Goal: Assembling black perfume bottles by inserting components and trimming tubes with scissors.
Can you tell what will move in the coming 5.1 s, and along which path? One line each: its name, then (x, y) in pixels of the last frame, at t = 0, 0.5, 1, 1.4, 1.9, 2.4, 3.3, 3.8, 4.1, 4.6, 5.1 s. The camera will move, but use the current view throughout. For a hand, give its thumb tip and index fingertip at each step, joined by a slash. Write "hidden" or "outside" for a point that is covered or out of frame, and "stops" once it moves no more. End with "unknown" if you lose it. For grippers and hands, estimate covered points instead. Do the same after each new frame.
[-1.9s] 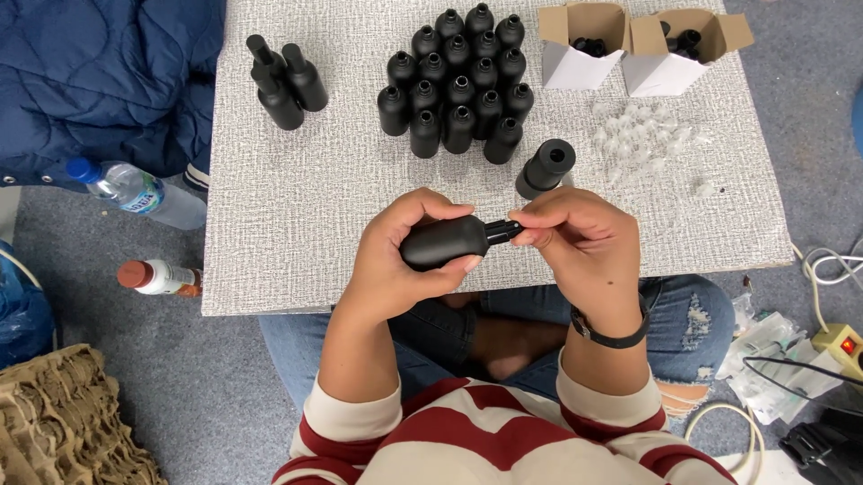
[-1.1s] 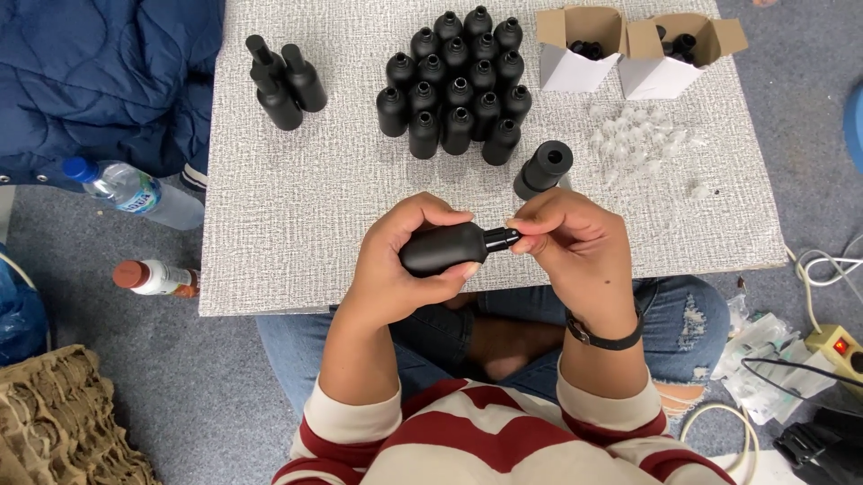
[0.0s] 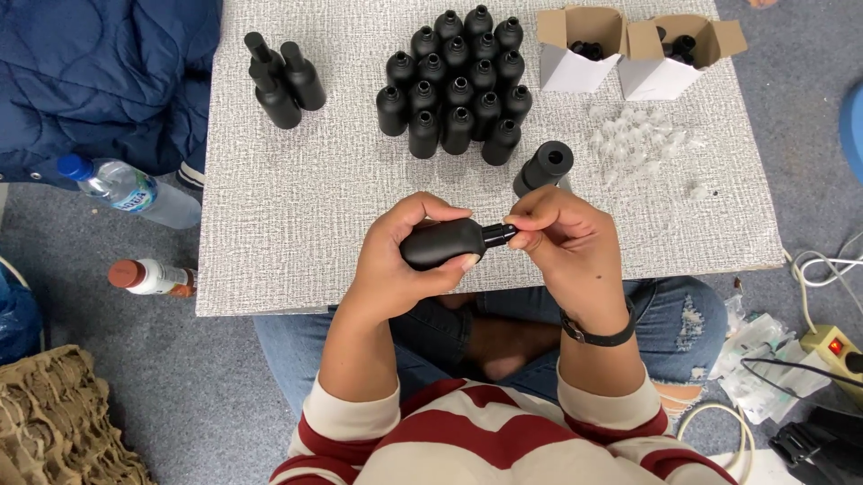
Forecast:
black perfume bottle with spray pump: (446, 244) (446, 246) (448, 246) (452, 239) (458, 225) (451, 225) (447, 232) (475, 198) (505, 190) (498, 196) (492, 205)
left hand: (468, 260)/(461, 219) (468, 263)/(462, 224) (470, 261)/(463, 224) (472, 249)/(464, 214) (468, 223)/(471, 203) (461, 220)/(464, 204) (453, 227)/(458, 213) (473, 211)/(460, 167) (494, 205)/(493, 156) (492, 183)/(497, 148) (483, 171)/(497, 163)
right hand: (506, 231)/(513, 230) (503, 239)/(514, 240) (501, 237)/(509, 243) (512, 222)/(515, 214) (516, 208)/(516, 193) (506, 194)/(502, 195) (485, 206)/(489, 204) (483, 212)/(478, 172) (503, 207)/(512, 163) (518, 200)/(514, 147) (527, 202)/(480, 184)

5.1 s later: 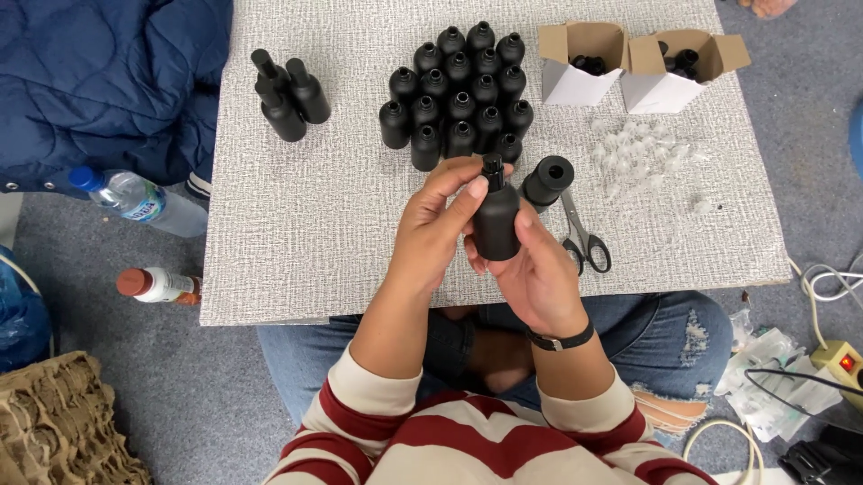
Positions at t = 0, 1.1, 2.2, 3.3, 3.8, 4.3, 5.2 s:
left hand: (485, 184)/(500, 176) (478, 209)/(475, 173) (479, 212)/(483, 171) (464, 213)/(462, 179) (472, 212)/(461, 171) (477, 220)/(472, 176) (467, 221)/(478, 198)
right hand: (530, 215)/(484, 196) (529, 214)/(493, 202) (501, 228)/(487, 197) (501, 230)/(510, 181) (500, 225)/(509, 183) (486, 239)/(508, 186) (474, 251)/(521, 188)

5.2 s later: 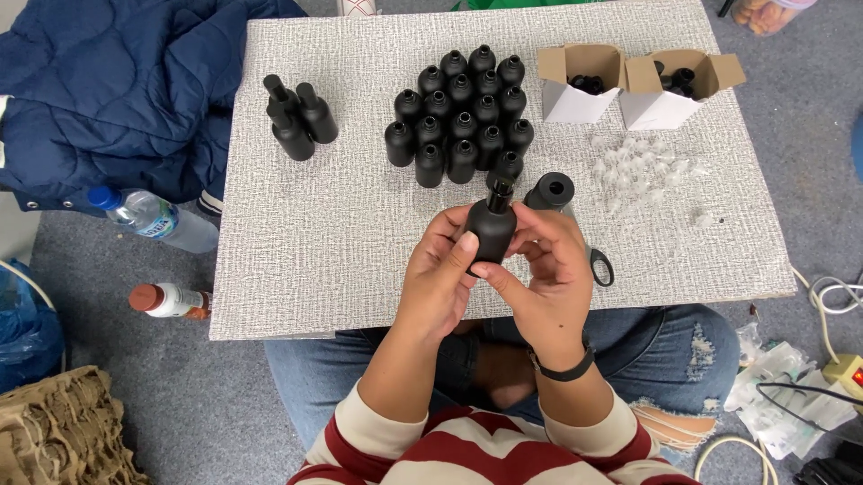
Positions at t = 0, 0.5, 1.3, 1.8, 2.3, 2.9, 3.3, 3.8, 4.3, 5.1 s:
black perfume bottle with spray pump: (489, 233) (469, 228) (472, 241) (473, 209) (489, 183) (458, 215) (461, 218) stops
left hand: (469, 234)/(480, 212) (435, 211)/(485, 206) (448, 217)/(465, 201) (462, 203)/(468, 180) (473, 181)/(475, 150) (468, 232)/(457, 198) (463, 240)/(460, 200) (474, 231)/(463, 203) (477, 232)/(464, 204) (476, 239)/(468, 202)
right hand: (476, 264)/(520, 203) (494, 244)/(528, 211) (478, 254)/(477, 231) (490, 221)/(483, 199) (489, 211)/(504, 173) (549, 189)/(543, 161) (720, 76)/(731, 67) (679, 86)/(679, 78) (678, 91)/(665, 85) (717, 68)/(705, 46)

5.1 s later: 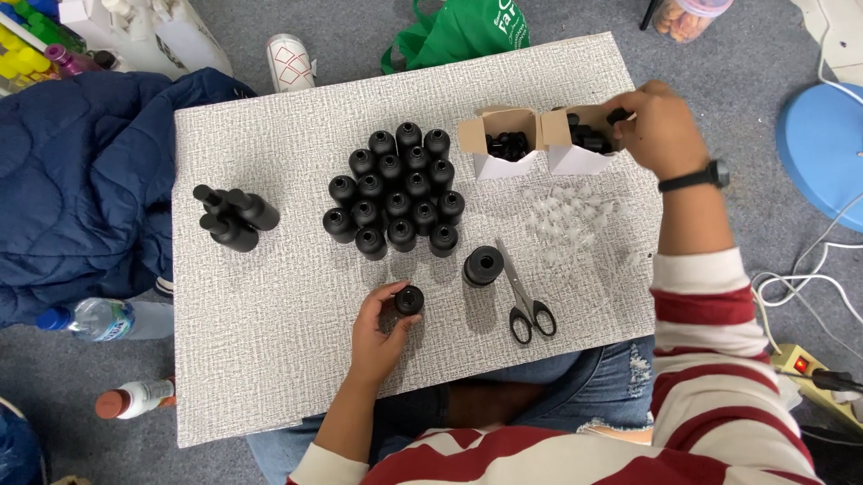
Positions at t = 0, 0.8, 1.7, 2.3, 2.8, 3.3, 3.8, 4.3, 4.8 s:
black perfume bottle with spray pump: (407, 300) (404, 300) (369, 310) (367, 331) (366, 334) (367, 336) (370, 330) (377, 338) (385, 344)
black bottle cap: (618, 116) (642, 163) (455, 271) (440, 314) (430, 328) (431, 335) (428, 328) (437, 339) (444, 345)
left hand: (418, 319)/(406, 286) (419, 315)/(401, 285) (380, 329)/(383, 280) (382, 351)/(373, 303) (375, 339)/(372, 310) (376, 335)/(373, 312) (376, 325)/(377, 311) (381, 329)/(380, 321) (392, 339)/(390, 326)
right hand: (621, 127)/(608, 108) (622, 160)/(644, 137) (461, 279)/(462, 247) (456, 322)/(452, 309) (436, 337)/(434, 316) (435, 339)/(429, 320) (432, 338)/(427, 304) (426, 355)/(423, 318) (435, 349)/(432, 348)

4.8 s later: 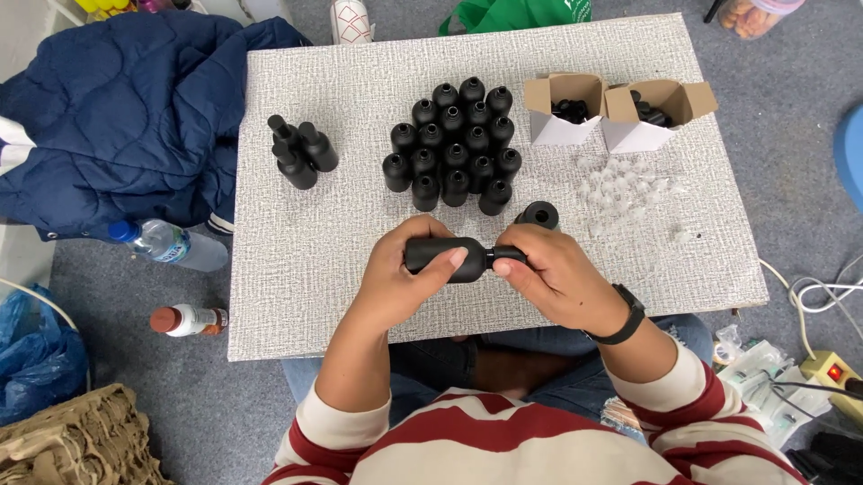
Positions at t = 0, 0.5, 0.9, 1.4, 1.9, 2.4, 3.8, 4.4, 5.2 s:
black perfume bottle with spray pump: (448, 259) (444, 269) (453, 287) (460, 253) (466, 253) (487, 289) (472, 279) (492, 234) (500, 281)
black bottle cap: (508, 256) (496, 269) (499, 295) hidden hidden hidden hidden (501, 194) (502, 242)
left hand: (456, 252)/(452, 245) (446, 253)/(447, 260) (452, 258)/(460, 281) (457, 219)/(466, 241) (474, 239)/(466, 236) (484, 294)/(497, 303) (482, 300)/(460, 278) (479, 288)/(483, 227) (501, 233)/(517, 229)
right hand: (501, 256)/(495, 261) (484, 272)/(488, 265) (472, 307)/(511, 285) (504, 239)/(517, 264) (520, 211)/(525, 258) (511, 234)/(537, 267) (490, 236)/(505, 271) (484, 240)/(479, 224) (504, 287)/(482, 268)

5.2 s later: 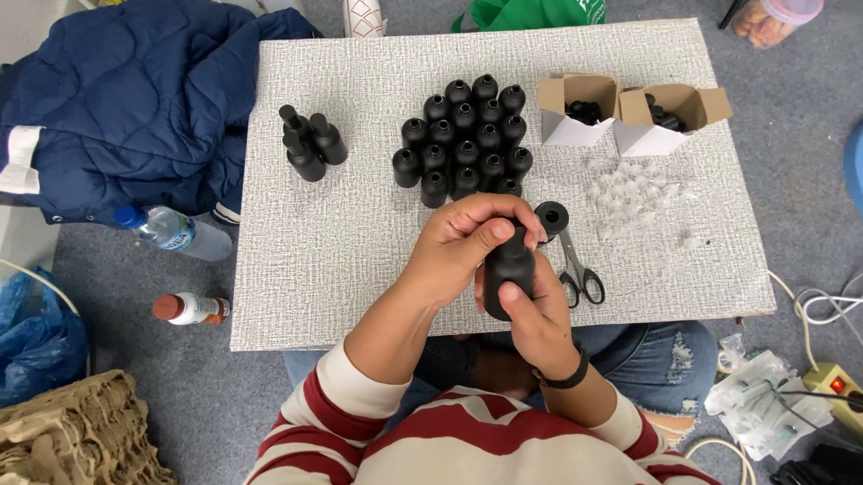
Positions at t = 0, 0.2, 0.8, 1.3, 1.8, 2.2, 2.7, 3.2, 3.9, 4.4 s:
black perfume bottle with spray pump: (508, 276) (504, 284) (500, 285) (478, 257) (475, 278) (471, 275) (450, 281) (444, 328) (461, 316) (464, 301)
black bottle cap: (512, 237) (506, 241) (494, 235) (466, 222) (470, 241) (468, 238) (457, 246) (487, 305) (507, 294) (499, 270)
left hand: (512, 228)/(529, 225) (507, 221)/(526, 227) (480, 209)/(505, 218) (466, 213)/(489, 217) (466, 223)/(480, 246) (461, 227)/(485, 238) (454, 261)/(464, 260) (450, 288)/(468, 328) (471, 269)/(476, 320) (468, 267)/(476, 295)
right hand: (512, 283)/(490, 263) (517, 287)/(486, 272) (535, 268)/(479, 279) (464, 267)/(478, 246) (473, 267)/(462, 277) (475, 261)/(461, 278) (468, 269)/(485, 286) (458, 302)/(484, 304) (486, 263)/(505, 304) (481, 254)/(499, 289)

